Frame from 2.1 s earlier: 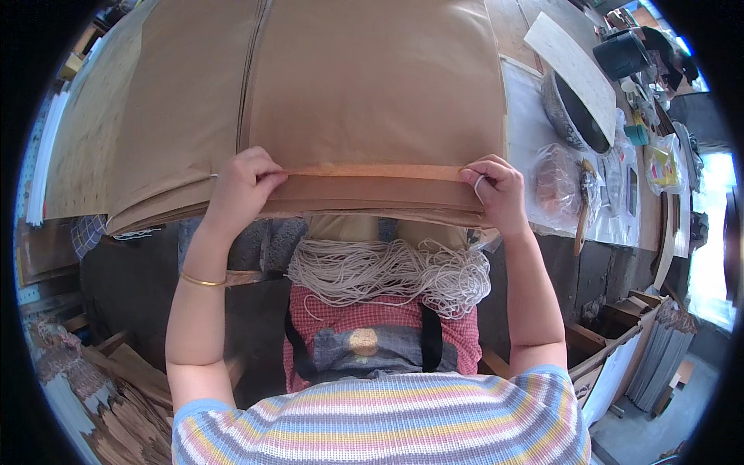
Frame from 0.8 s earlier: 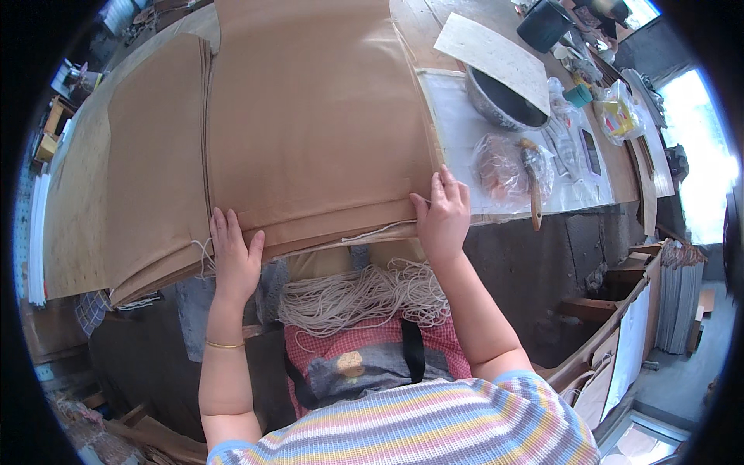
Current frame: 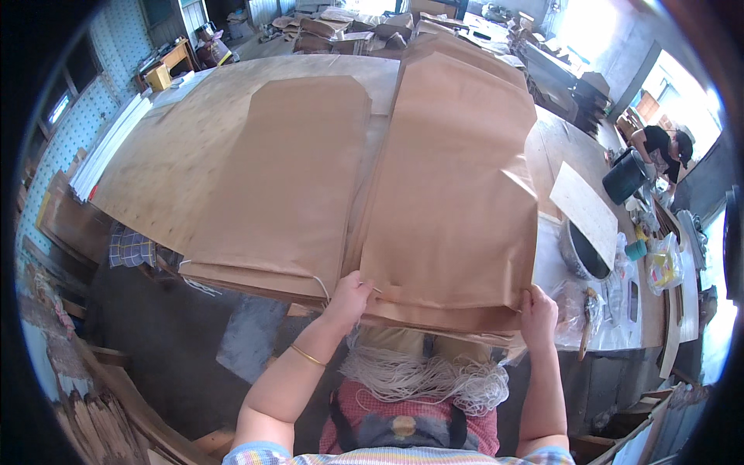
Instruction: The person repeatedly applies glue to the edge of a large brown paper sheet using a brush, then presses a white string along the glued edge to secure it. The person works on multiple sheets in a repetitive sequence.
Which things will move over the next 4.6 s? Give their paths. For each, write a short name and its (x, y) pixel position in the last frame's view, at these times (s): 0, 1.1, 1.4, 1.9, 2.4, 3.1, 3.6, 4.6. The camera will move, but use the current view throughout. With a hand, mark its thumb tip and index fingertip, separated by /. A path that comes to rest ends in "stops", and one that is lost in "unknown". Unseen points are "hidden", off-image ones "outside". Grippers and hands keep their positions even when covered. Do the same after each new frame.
large brown paper sheet: (453, 192) (443, 177) (454, 173) (379, 164) (396, 138) (404, 140) (423, 162) (426, 185)
white string: (378, 291) (402, 278) (398, 265) (292, 200) (292, 192) (296, 190) (299, 224) (350, 305)
left hand: (372, 282)/(376, 285) (382, 290)/(387, 287) (393, 249)/(393, 268) (294, 210)/(312, 204) (302, 216)/(321, 215) (305, 234)/(315, 240) (299, 248)/(304, 257) (360, 326)/(350, 327)
right hand: (527, 294)/(525, 289) (406, 310)/(412, 290) (452, 289)/(448, 273) (471, 170)/(470, 167) (466, 154)/(469, 139) (480, 141)/(479, 132) (490, 97)/(476, 94) (505, 130)/(489, 136)

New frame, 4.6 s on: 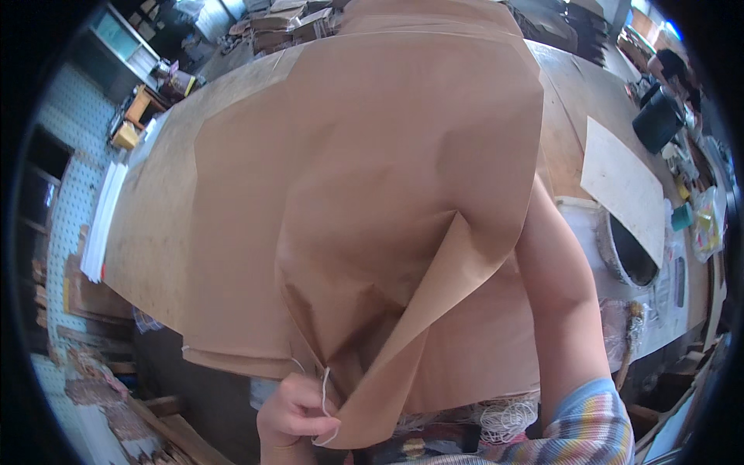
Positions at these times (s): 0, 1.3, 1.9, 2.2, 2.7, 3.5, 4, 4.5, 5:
large brown paper sheet: (401, 203) (266, 272) (247, 242) (245, 245) (241, 249) (249, 242) (245, 234) stops
large brown paper sheet: (477, 343) (477, 343) (477, 343) (477, 343) (477, 343) (477, 343) (477, 343) (477, 343) (434, 263)
white string: (325, 401) (221, 416) (242, 359) (259, 351) (179, 340) (186, 355) (300, 381) stops
left hand: (337, 425)/(331, 421) (204, 404)/(200, 394) (176, 349)/(177, 339) (179, 332)/(180, 322) (244, 369)/(227, 344) (194, 338)/(195, 338) (234, 351)/(201, 323) (239, 357)/(218, 325) (397, 398)/(392, 385)
right hand: (495, 91)/(477, 101) (363, 319)/(357, 295) (308, 278)/(306, 278) (306, 269)/(309, 266) (277, 380)/(253, 347) (291, 384)/(259, 346) (290, 384)/(259, 346) (297, 388)/(280, 351) (555, 314)/(578, 298)

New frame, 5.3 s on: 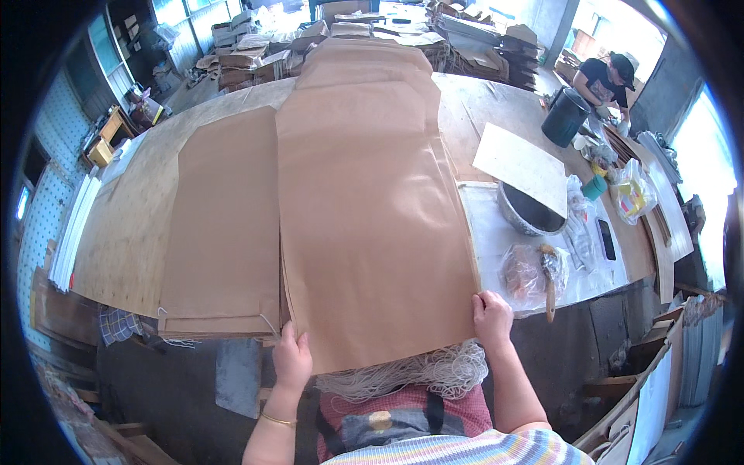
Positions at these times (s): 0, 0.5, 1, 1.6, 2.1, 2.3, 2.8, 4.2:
wooden-handled glue brush: (549, 279) (549, 279) (552, 277) (556, 211) (549, 214) (496, 264) (369, 318) (544, 287)
large brown paper sheet: (370, 221) (380, 222) (379, 241) stops
white string: hidden hidden hidden hidden hidden (364, 388) hidden (389, 401)
left hand: (304, 334)/(296, 322) (301, 292)/(286, 275) (405, 338)/(405, 300) (370, 387)/(369, 380) (351, 393)/(355, 383) (337, 400)/(338, 392) (332, 359)/(328, 356) (352, 424)/(338, 425)
right hand: (477, 294)/(480, 298) (475, 279)/(476, 281) (551, 297)/(548, 280) (555, 200)/(554, 209) (564, 185)/(567, 195) (511, 262)/(509, 257) (373, 325)/(368, 312) (504, 340)/(494, 323)

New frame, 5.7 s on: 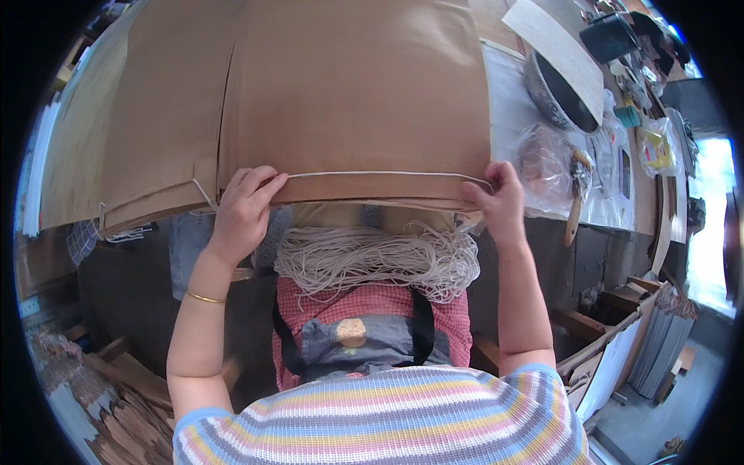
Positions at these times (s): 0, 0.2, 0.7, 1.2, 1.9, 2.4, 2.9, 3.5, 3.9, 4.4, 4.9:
large brown paper sheet: (358, 93) (365, 95) (359, 83) (362, 87) (353, 46) (341, 45) outside (149, 96) (149, 84) (155, 135) (155, 135)
white string: (378, 173) (383, 172) (362, 173) (475, 183) (488, 205) (472, 206) (345, 214) (229, 185) (226, 175) (186, 201) (186, 201)
left hand: (266, 199)/(283, 175) (269, 197)/(282, 177) (276, 202)/(272, 176) (343, 203)/(331, 155) (254, 188)/(243, 180) (259, 196)/(265, 197) (261, 190)/(266, 183) (105, 230)/(108, 222) (101, 195)/(96, 193) (372, 226)/(389, 184) (342, 215)/(330, 140)
right hand: (468, 183)/(489, 185) (471, 190)/(493, 190) (456, 173)/(455, 168) (369, 199)/(381, 148) (499, 188)/(494, 167) (491, 178)/(483, 168) (330, 254)/(310, 241) (237, 163)/(240, 154) (230, 166)/(236, 152) (570, 218)/(567, 188) (578, 223)/(573, 202)

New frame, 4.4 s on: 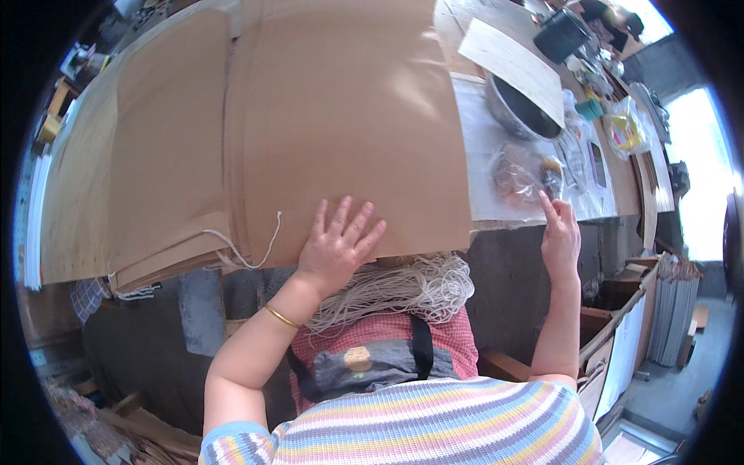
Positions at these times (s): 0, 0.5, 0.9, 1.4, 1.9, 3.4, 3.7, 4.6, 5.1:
wooden-handled glue brush: (551, 189) (550, 197) (543, 229) (382, 226) (447, 199) (551, 200) stops
white string: hidden hidden hidden (341, 308) (359, 277) (376, 210) (372, 213) (224, 261) (223, 259)
left hand: (370, 263)/(380, 224) (342, 256)/(323, 191) (325, 323)/(321, 325) (311, 317)/(309, 308) (300, 272)/(295, 260) (265, 230)/(266, 224) (271, 223)/(269, 210) (288, 219)/(279, 216) (329, 251)/(282, 199)
right hand: (548, 224)/(541, 198) (557, 226)/(548, 209) (552, 226)/(556, 225) (374, 217)/(376, 217) (438, 188)/(447, 198) (473, 205)/(472, 199) (458, 210)/(468, 207) (443, 195)/(448, 192) (421, 220)/(446, 181)

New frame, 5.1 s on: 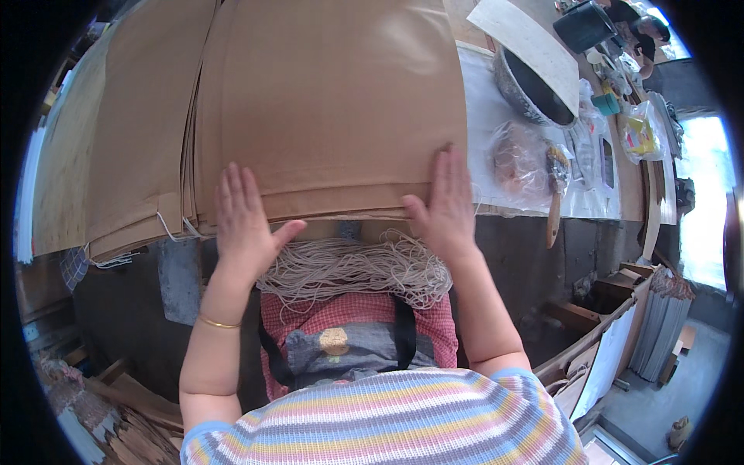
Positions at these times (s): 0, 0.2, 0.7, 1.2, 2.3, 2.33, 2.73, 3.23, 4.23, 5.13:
wooden-handled glue brush: (556, 192) (556, 192) (556, 192) (556, 192) (570, 107) (572, 105) (580, 103) (312, 213) (426, 173) (554, 188)
large brown paper sheet: (339, 105) (327, 85) (263, 65) (142, 113) (154, 80) stops
white string: (191, 228) (187, 231) (208, 282) (215, 200) (183, 219) stops
white string: hidden hidden hidden hidden hidden hidden hidden (298, 268) (313, 255) (326, 322)
left hand: (303, 222)/(255, 164) (263, 205)/(230, 169) (181, 230)/(183, 245) (88, 231)/(91, 238) (263, 259)/(242, 216) (276, 273)/(257, 239) (287, 300)/(293, 291) (240, 270)/(240, 261) (244, 254)/(242, 255) (259, 360)/(255, 356)
right hand: (406, 195)/(439, 154) (457, 173)/(475, 156) (407, 178)/(404, 161) (195, 195)/(201, 173) (569, 96)/(566, 102) (568, 94)/(565, 102) (580, 89)/(581, 103) (317, 225)/(307, 205) (422, 168)/(428, 174) (447, 268)/(440, 237)

